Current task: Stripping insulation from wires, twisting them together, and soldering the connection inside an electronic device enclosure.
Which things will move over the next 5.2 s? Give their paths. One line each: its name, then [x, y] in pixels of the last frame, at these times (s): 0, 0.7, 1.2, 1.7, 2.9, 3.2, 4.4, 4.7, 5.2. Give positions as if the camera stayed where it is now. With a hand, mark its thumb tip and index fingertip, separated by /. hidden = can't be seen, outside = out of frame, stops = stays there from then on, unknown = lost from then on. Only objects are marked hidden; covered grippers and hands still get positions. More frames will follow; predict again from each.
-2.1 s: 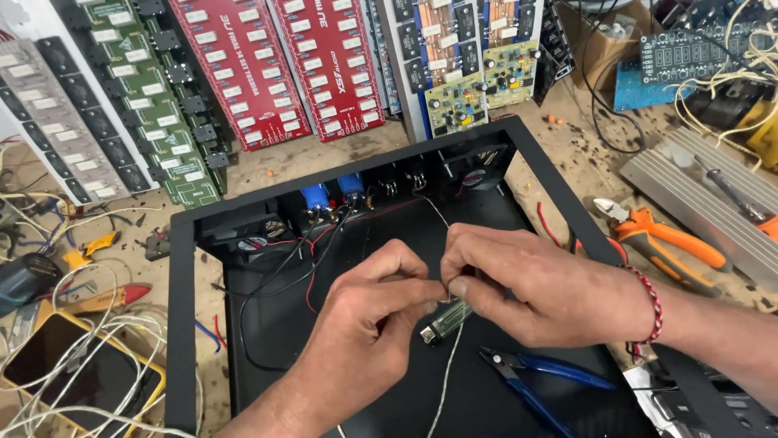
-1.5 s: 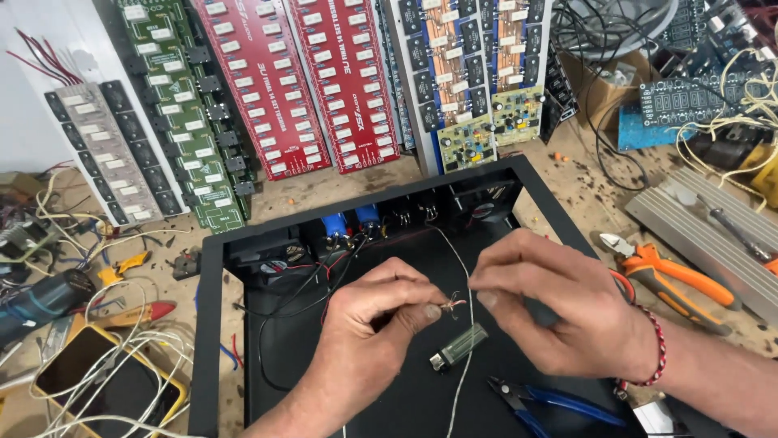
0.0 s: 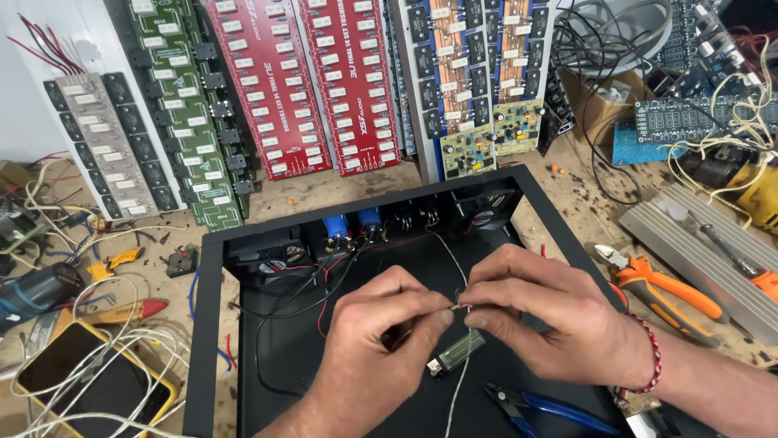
white cable with stripped end: [457, 308] [453, 303] [449, 291] [453, 298] [451, 287] [456, 298] [452, 296] [458, 299] [444, 309]
left hand: [451, 311]/[457, 312] [445, 303]/[452, 309] [441, 297]/[451, 304] [448, 304]/[454, 305] [446, 299]/[453, 300] [453, 306]/[461, 312] [447, 300]/[454, 300] [461, 306]/[456, 278] [429, 298]/[435, 315]
right hand: [470, 319]/[464, 296] [465, 314]/[459, 304] [488, 300]/[466, 281] [462, 300]/[462, 300] [486, 285]/[477, 266] [474, 292]/[467, 284] [464, 301]/[460, 287] [464, 303]/[459, 298] [462, 310]/[459, 305]

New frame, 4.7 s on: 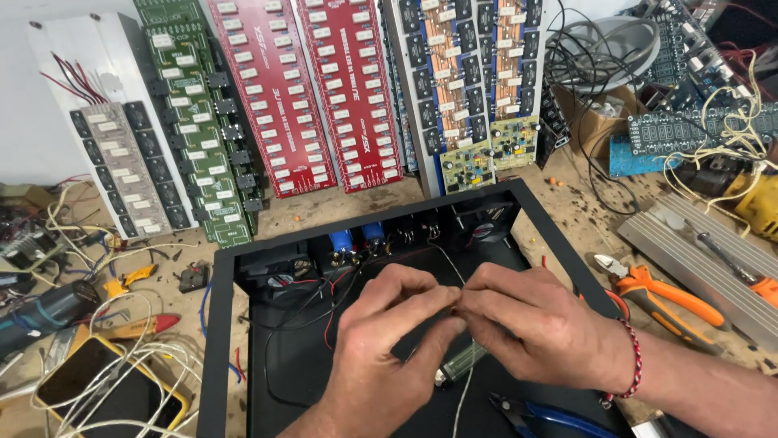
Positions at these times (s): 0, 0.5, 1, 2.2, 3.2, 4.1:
white cable with stripped end: [457, 308] [444, 318] [455, 308] [439, 296] [443, 310] [317, 311]
left hand: [460, 314]/[455, 287] [430, 307]/[435, 323] [448, 315]/[454, 319] [430, 301]/[445, 316] [439, 314]/[440, 305] [319, 323]/[320, 303]
right hand: [463, 311]/[458, 307] [461, 318]/[458, 314] [475, 307]/[459, 302] [470, 308]/[461, 274] [454, 312]/[454, 309] [328, 310]/[323, 332]

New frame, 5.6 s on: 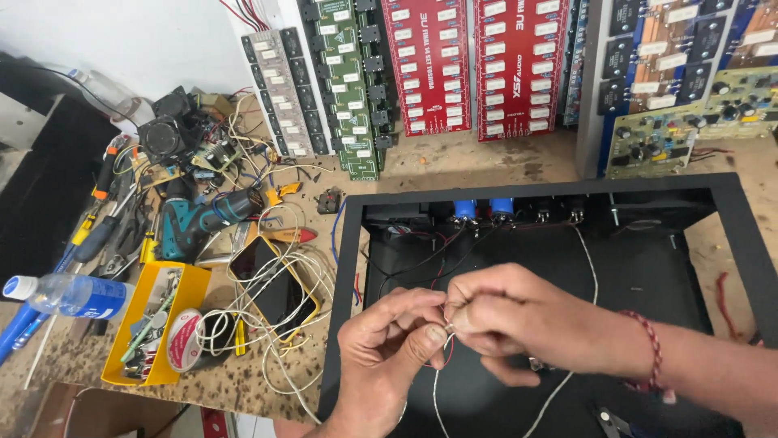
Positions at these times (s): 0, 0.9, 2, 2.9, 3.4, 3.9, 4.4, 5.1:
white cable with stripped end: [447, 331] [436, 304] [442, 314] [444, 321] [440, 314] [436, 313] [448, 322] [447, 324]
left hand: [439, 328]/[441, 301] [429, 318]/[434, 307] [436, 322]/[442, 309] [433, 329]/[442, 316] [429, 324]/[436, 310] [424, 325]/[431, 311] [438, 332]/[446, 317] [440, 333]/[444, 320]
right hand: [459, 318]/[477, 335] [460, 287]/[463, 312] [457, 313]/[475, 317] [457, 313]/[481, 336] [460, 315]/[463, 308] [473, 313]/[465, 297] [464, 309]/[489, 332] [457, 319]/[469, 333]

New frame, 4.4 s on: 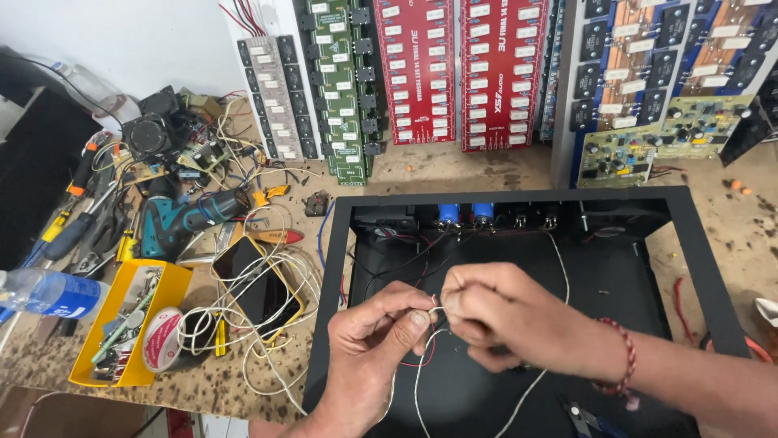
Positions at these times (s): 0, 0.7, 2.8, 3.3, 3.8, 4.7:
white cable with stripped end: [434, 310] [433, 311] hidden hidden [290, 373] [445, 326]
right hand: [449, 300]/[471, 321] [441, 308]/[452, 321] [478, 392]/[473, 387] [481, 398]/[473, 395] [475, 310]/[467, 296] [457, 323]/[467, 330]

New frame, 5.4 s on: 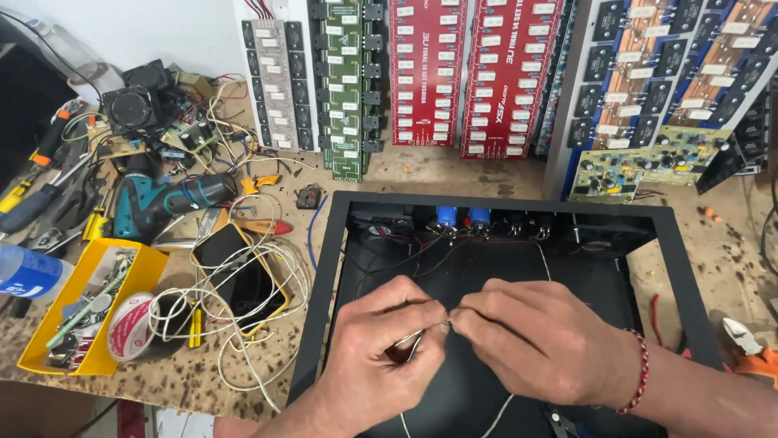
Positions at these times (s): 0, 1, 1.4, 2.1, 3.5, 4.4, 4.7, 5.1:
white cable with stripped end: [445, 324] [456, 324] [458, 304] [399, 356] [533, 332] [534, 329] [546, 322] [548, 329]
orange-handled cutting pliers: [756, 359] [756, 359] [756, 359] [756, 359] [749, 366] [766, 363] [742, 409] [647, 369]
left hand: [438, 322]/[449, 325] [450, 316]/[456, 321] [455, 308]/[466, 287] [668, 319]/[628, 256] [512, 342]/[527, 332] [508, 338]/[520, 339] [516, 333]/[524, 337] [520, 335]/[529, 336]
right hand: [465, 331]/[463, 318] [466, 313]/[477, 324] [489, 311]/[472, 305] [653, 327]/[640, 353] [743, 406]/outside [749, 395]/outside [724, 434]/[737, 430] [666, 399]/[672, 384]

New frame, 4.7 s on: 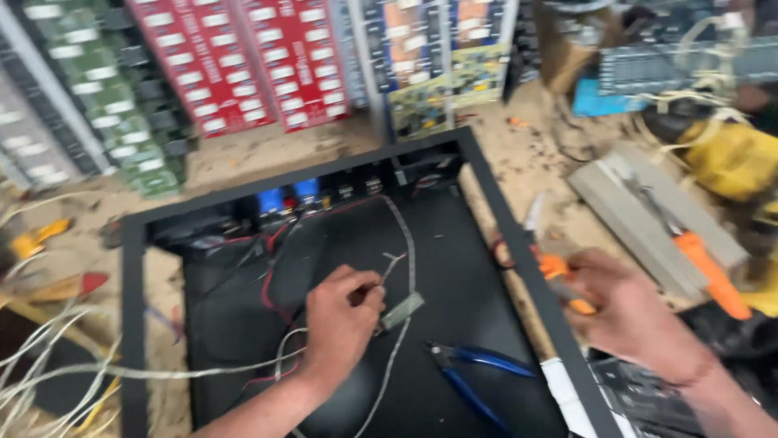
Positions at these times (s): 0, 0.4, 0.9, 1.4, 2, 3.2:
white cable with stripped end: [387, 273] [388, 278] [380, 274] [378, 282] [370, 294] [211, 362]
orange-handled cutting pliers: [562, 277] [492, 275] [448, 273] [425, 273] [419, 279] [421, 280]
left hand: [376, 290]/[385, 291] [379, 291]/[388, 288] [374, 286]/[383, 280] [377, 288]/[384, 280] [376, 306]/[367, 277] [372, 288]/[363, 271]
right hand: [553, 303]/[562, 295] [509, 294]/[509, 280] [461, 291]/[463, 263] [433, 293]/[445, 273] [423, 298]/[436, 283] [427, 298]/[436, 283]

